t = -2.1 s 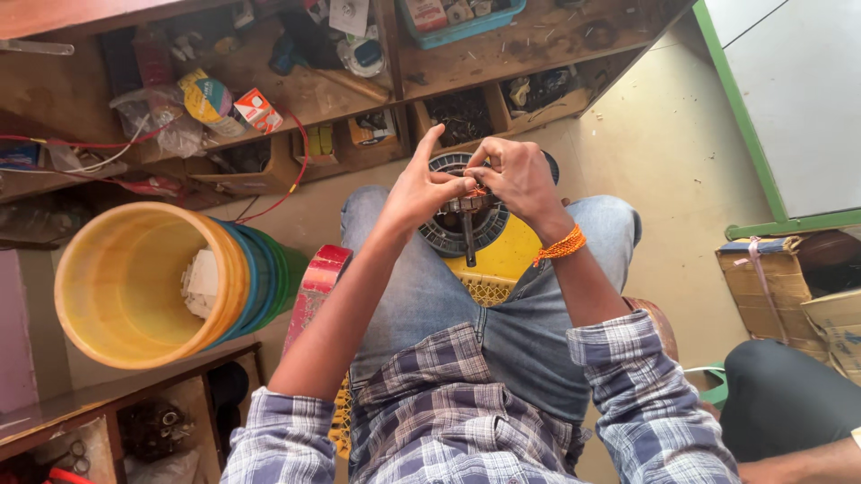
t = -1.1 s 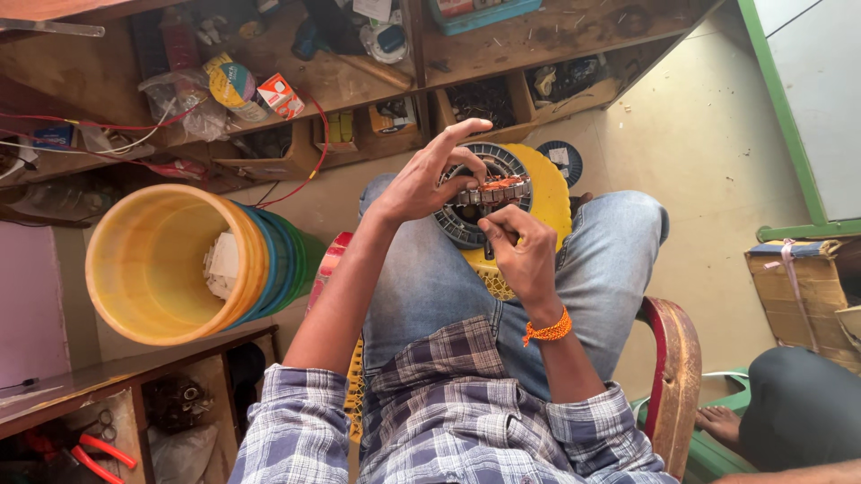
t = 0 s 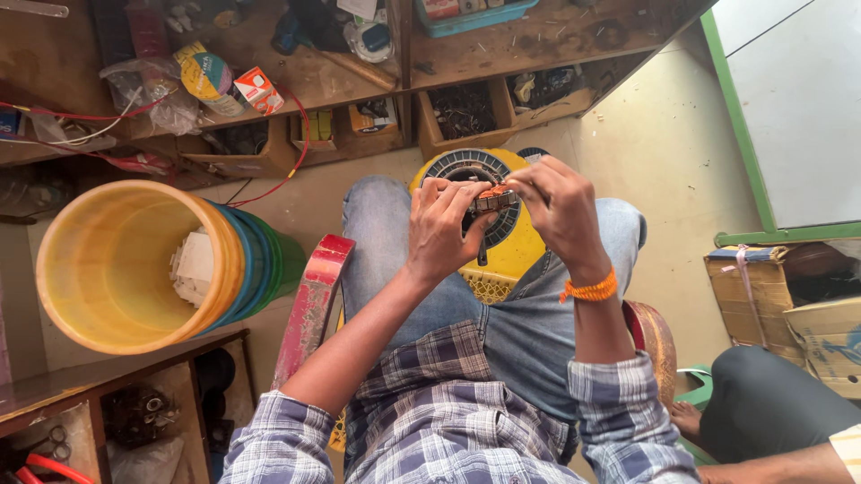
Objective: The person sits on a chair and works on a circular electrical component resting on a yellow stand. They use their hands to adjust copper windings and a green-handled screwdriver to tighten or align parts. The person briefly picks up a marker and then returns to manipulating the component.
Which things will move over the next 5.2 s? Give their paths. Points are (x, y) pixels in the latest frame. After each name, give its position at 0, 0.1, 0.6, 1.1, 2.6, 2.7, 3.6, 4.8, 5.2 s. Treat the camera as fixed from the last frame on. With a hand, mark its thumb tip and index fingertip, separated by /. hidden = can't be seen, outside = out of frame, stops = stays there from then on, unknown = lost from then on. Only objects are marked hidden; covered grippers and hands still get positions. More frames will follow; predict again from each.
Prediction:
copper-wound stator with shaft: (490, 200) (491, 199) (477, 198) (473, 200) (487, 196) (489, 197) (476, 196) (473, 202) (466, 207)
left hand: (492, 218)/(487, 184) (492, 218)/(488, 182) (487, 173)/(444, 107) (466, 195)/(472, 117) (499, 200)/(486, 173) (491, 190)/(475, 154) (458, 196)/(470, 115) (425, 178)/(466, 189) (377, 173)/(439, 181)
right hand: (513, 181)/(513, 176) (503, 175)/(504, 170) (485, 165)/(490, 158) (479, 211)/(486, 211) (492, 161)/(500, 158) (489, 162)/(496, 158) (468, 220)/(472, 218) (499, 193)/(467, 212) (506, 198)/(493, 201)

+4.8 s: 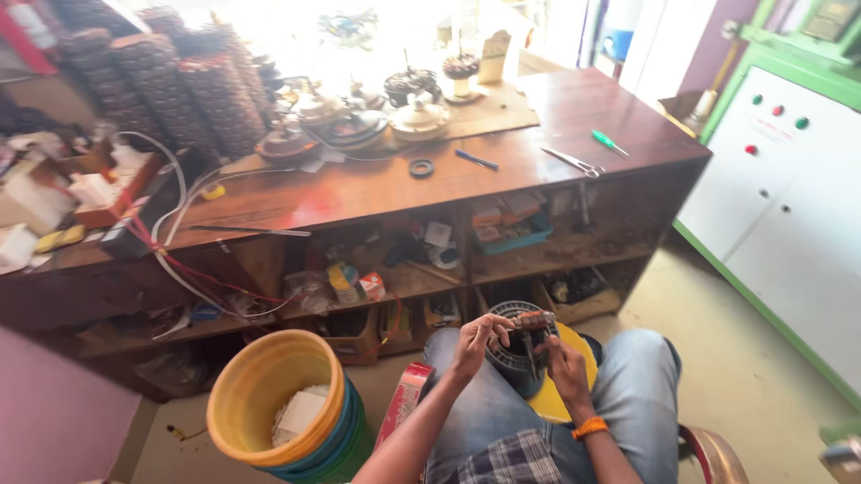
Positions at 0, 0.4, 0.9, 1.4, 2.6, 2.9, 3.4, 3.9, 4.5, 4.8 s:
silver and blue marker: (475, 159) (475, 159) (475, 159) (475, 159) (526, 360) (552, 424) (593, 475) outside (747, 413) (587, 360)
blue marker cap: (461, 153) (461, 153) (461, 153) (461, 153) (495, 343) hidden hidden hidden hidden hidden
left hand: (494, 301)/(521, 314) (466, 297)/(503, 310) (466, 319)/(469, 322) (433, 211)/(436, 202) (503, 352)/(505, 337) (524, 439)/(511, 441) (550, 474)/(519, 478) outside/(567, 479) (426, 352)/(441, 343) (515, 345)/(508, 334)
right hand: (545, 318)/(525, 340) (551, 321)/(544, 333) (570, 340)/(558, 351) (605, 356)/(592, 361) (532, 383)/(532, 345) (526, 401)/(503, 398) (546, 431)/(532, 434) (570, 450)/(553, 449) (705, 385)/(699, 376) (553, 360)/(557, 337)

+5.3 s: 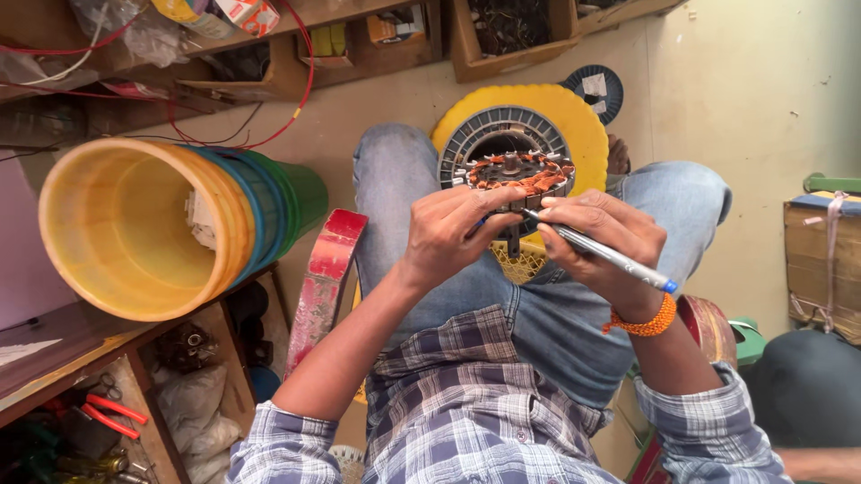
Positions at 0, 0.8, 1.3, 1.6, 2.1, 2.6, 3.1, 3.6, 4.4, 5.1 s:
silver and blue marker: (601, 250) (600, 248) (611, 240) (631, 253) (557, 253) (532, 241) (518, 246) outside outside outside
blue marker cap: hidden (477, 224) (477, 220) (443, 213) (470, 237) (485, 224) hidden hidden outside outside
left hand: (518, 221)/(514, 192) (522, 220)/(523, 190) (522, 218)/(522, 185) (422, 178)/(492, 142) (486, 197)/(513, 160) (492, 202)/(511, 168) (482, 183)/(507, 184) outside outside outside
right hand: (542, 228)/(552, 212) (541, 221)/(551, 207) (551, 219)/(558, 208) (555, 234)/(576, 219) (516, 250)/(513, 231) (514, 251)/(513, 218) (514, 237)/(497, 247) (663, 224)/(654, 211) (650, 265)/(643, 253) (654, 252)/(652, 237)

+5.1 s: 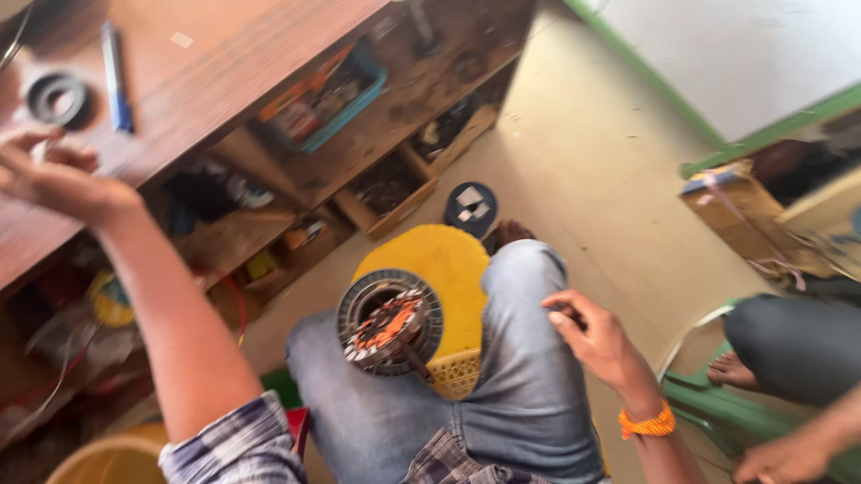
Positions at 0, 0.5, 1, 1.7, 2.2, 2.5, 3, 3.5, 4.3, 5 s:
right hand: (555, 319)/(549, 307) (542, 326)/(539, 314) (534, 327)/(533, 315) (540, 310)/(537, 299) (542, 293)/(538, 284) (524, 306)/(521, 297) (522, 311)/(517, 301) (527, 320)/(522, 308) (521, 339)/(515, 325) (526, 330)/(520, 321)

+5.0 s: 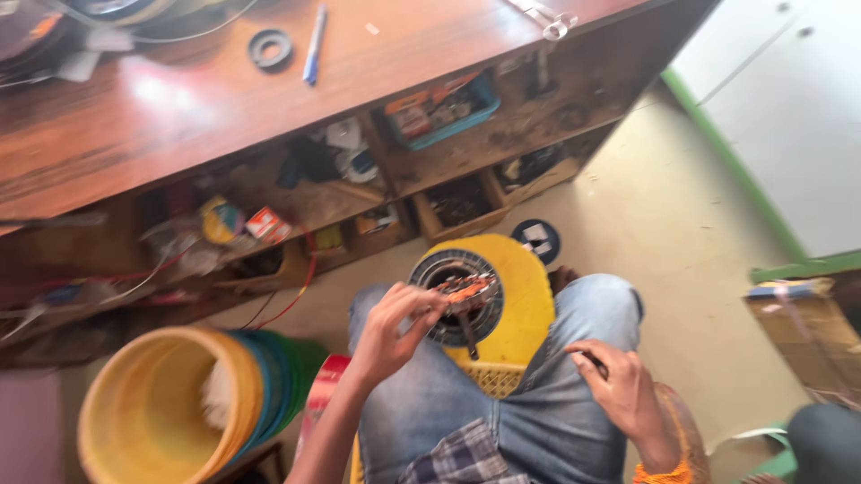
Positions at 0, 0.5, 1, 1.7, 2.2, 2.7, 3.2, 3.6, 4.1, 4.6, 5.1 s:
green-handled screwdriver: outside outside outside (641, 186) (588, 256) (528, 272) (534, 290) (527, 301) (534, 298) (527, 283) (502, 271)
left hand: (437, 315)/(440, 303) (388, 293)/(394, 282) (398, 300)/(406, 295) (439, 309)/(438, 285) (446, 319)/(443, 294) (450, 317)/(448, 285) (464, 316)/(468, 283) (474, 311)/(470, 284) (473, 314)/(470, 283) (477, 314)/(472, 275) (479, 313)/(474, 286)
right hand: (577, 357)/(572, 348) (641, 54)/(637, 69) outside (636, 178)/(614, 172) (555, 266)/(549, 255) (500, 285)/(506, 271) (503, 297)/(508, 281) (486, 310)/(488, 292) (494, 300)/(493, 294) (491, 289)/(486, 280) (479, 289)/(479, 279)

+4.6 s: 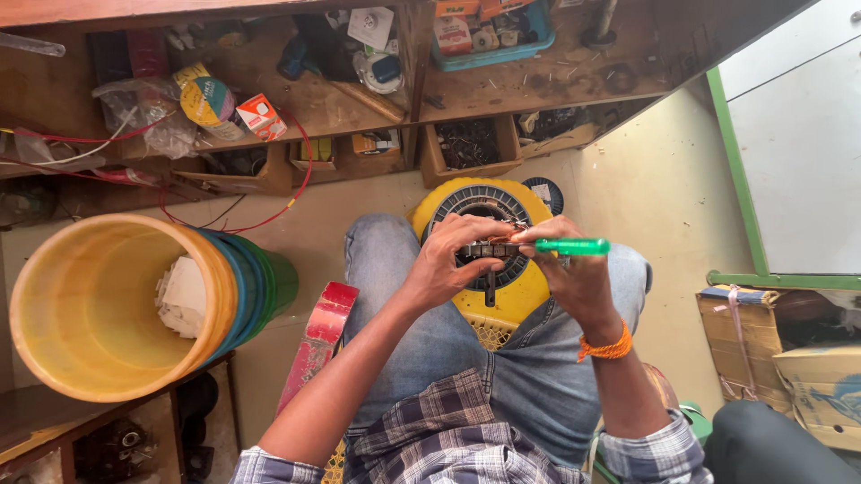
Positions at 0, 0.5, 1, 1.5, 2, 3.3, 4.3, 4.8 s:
green-handled screwdriver: (565, 247) (543, 230) (565, 239) (571, 242) (565, 255) (570, 291) (544, 292) (553, 299)
left hand: (502, 268)/(506, 226) (502, 267)/(503, 238) (502, 267)/(509, 235) (497, 267)/(509, 235) (497, 267)/(493, 200) (497, 265)/(513, 242) stops
right hand: (522, 245)/(522, 235) (512, 243)/(517, 233) (522, 246)/(525, 235) (524, 242)/(529, 230) (519, 248)/(524, 237) (525, 272)/(532, 265) (509, 271)/(517, 262) (511, 273)/(521, 266)

